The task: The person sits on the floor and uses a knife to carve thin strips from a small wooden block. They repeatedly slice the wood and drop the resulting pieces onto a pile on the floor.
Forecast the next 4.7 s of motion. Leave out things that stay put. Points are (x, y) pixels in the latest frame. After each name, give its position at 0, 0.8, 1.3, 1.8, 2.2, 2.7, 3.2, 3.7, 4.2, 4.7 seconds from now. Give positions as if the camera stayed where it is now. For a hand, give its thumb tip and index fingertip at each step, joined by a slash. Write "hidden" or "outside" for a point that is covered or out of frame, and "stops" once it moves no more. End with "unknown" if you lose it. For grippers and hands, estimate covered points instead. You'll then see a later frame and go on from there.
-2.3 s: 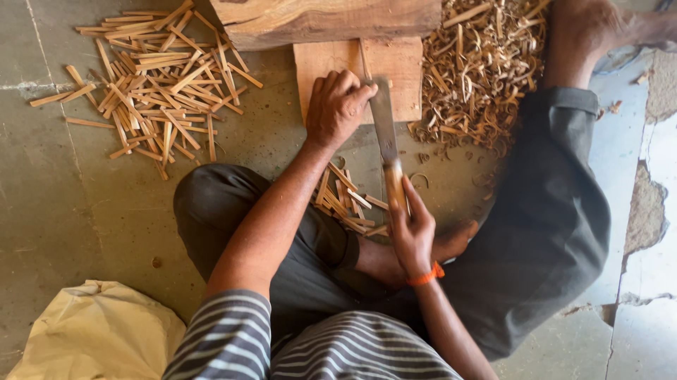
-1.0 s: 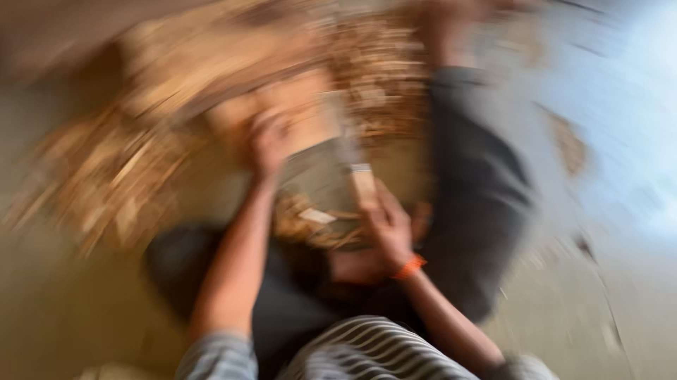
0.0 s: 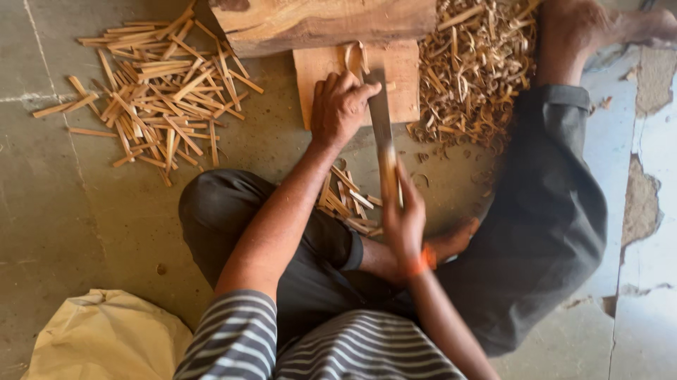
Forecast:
wooden-handled knife: (386, 151) (429, 147) (406, 171) (400, 171) (402, 167) (393, 149) (384, 120) (416, 172) (412, 163) (387, 139)
left hand: (367, 91)/(374, 85) (375, 99)/(365, 69) (372, 97)/(369, 84) stops
right hand: (385, 180)/(399, 153) (426, 193)/(439, 169) (412, 214)/(421, 187) (407, 215)/(416, 189) (407, 213)/(417, 188) (398, 188)/(406, 160) (389, 170)/(399, 145) (421, 211)/(427, 186) (412, 206)/(424, 182) (391, 178)/(400, 152)

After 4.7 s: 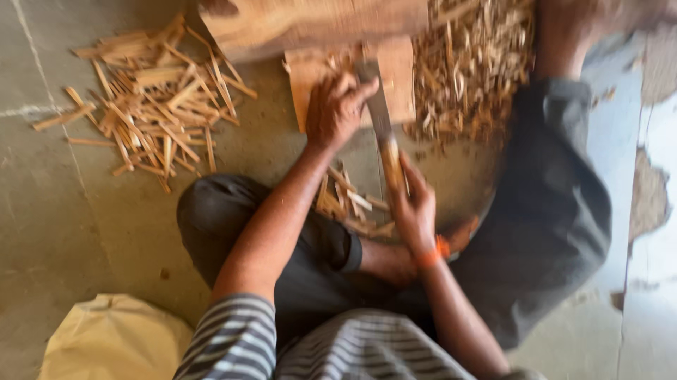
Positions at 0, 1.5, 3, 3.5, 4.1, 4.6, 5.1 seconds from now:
wooden-handled knife: (387, 141) (411, 170) (428, 164) (424, 167) (355, 141) (403, 146) (416, 151)
thin wooden strip: hidden hidden hidden (330, 129) (304, 96) (300, 92) (367, 67)
left hand: (363, 96)/(373, 84) (431, 64)/(410, 59) (391, 216)/(392, 209) (320, 124)/(314, 114) (296, 89)/(293, 86) (300, 102)/(305, 93) (374, 86)/(379, 84)
right hand: (392, 181)/(401, 155) (416, 206)/(419, 183) (446, 196)/(444, 179) (425, 206)/(427, 187) (357, 185)/(370, 155) (392, 189)/(416, 159) (406, 187)/(427, 160)

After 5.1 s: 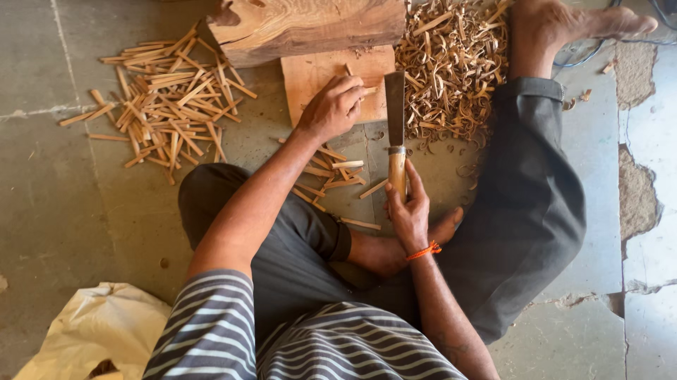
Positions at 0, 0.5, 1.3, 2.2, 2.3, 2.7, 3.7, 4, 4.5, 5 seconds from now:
wooden-handled knife: (397, 150) (388, 148) (373, 155) (371, 156) (368, 141) (410, 124) (433, 150) (391, 158) (380, 152) (364, 116)
thin wooden strip: (350, 74) (336, 66) (347, 64) (345, 65) (345, 62) (347, 69) (348, 68) (348, 68) (345, 67) (340, 59)
left hand: (357, 91)/(362, 89) (348, 91)/(346, 75) (345, 89)/(351, 72) (346, 82)/(351, 83) (344, 84)/(351, 83) (353, 91)/(347, 67) (361, 96)/(354, 79) (357, 94)/(353, 79) (350, 91)/(354, 78) (350, 86)/(353, 70)
right hand: (387, 184)/(407, 159) (386, 184)/(400, 160) (381, 192)/(387, 169) (378, 189)/(387, 167) (371, 170)/(380, 149) (404, 160)/(412, 140) (430, 189)/(446, 165) (401, 196)/(407, 174) (389, 191)/(397, 170) (373, 149)/(377, 131)

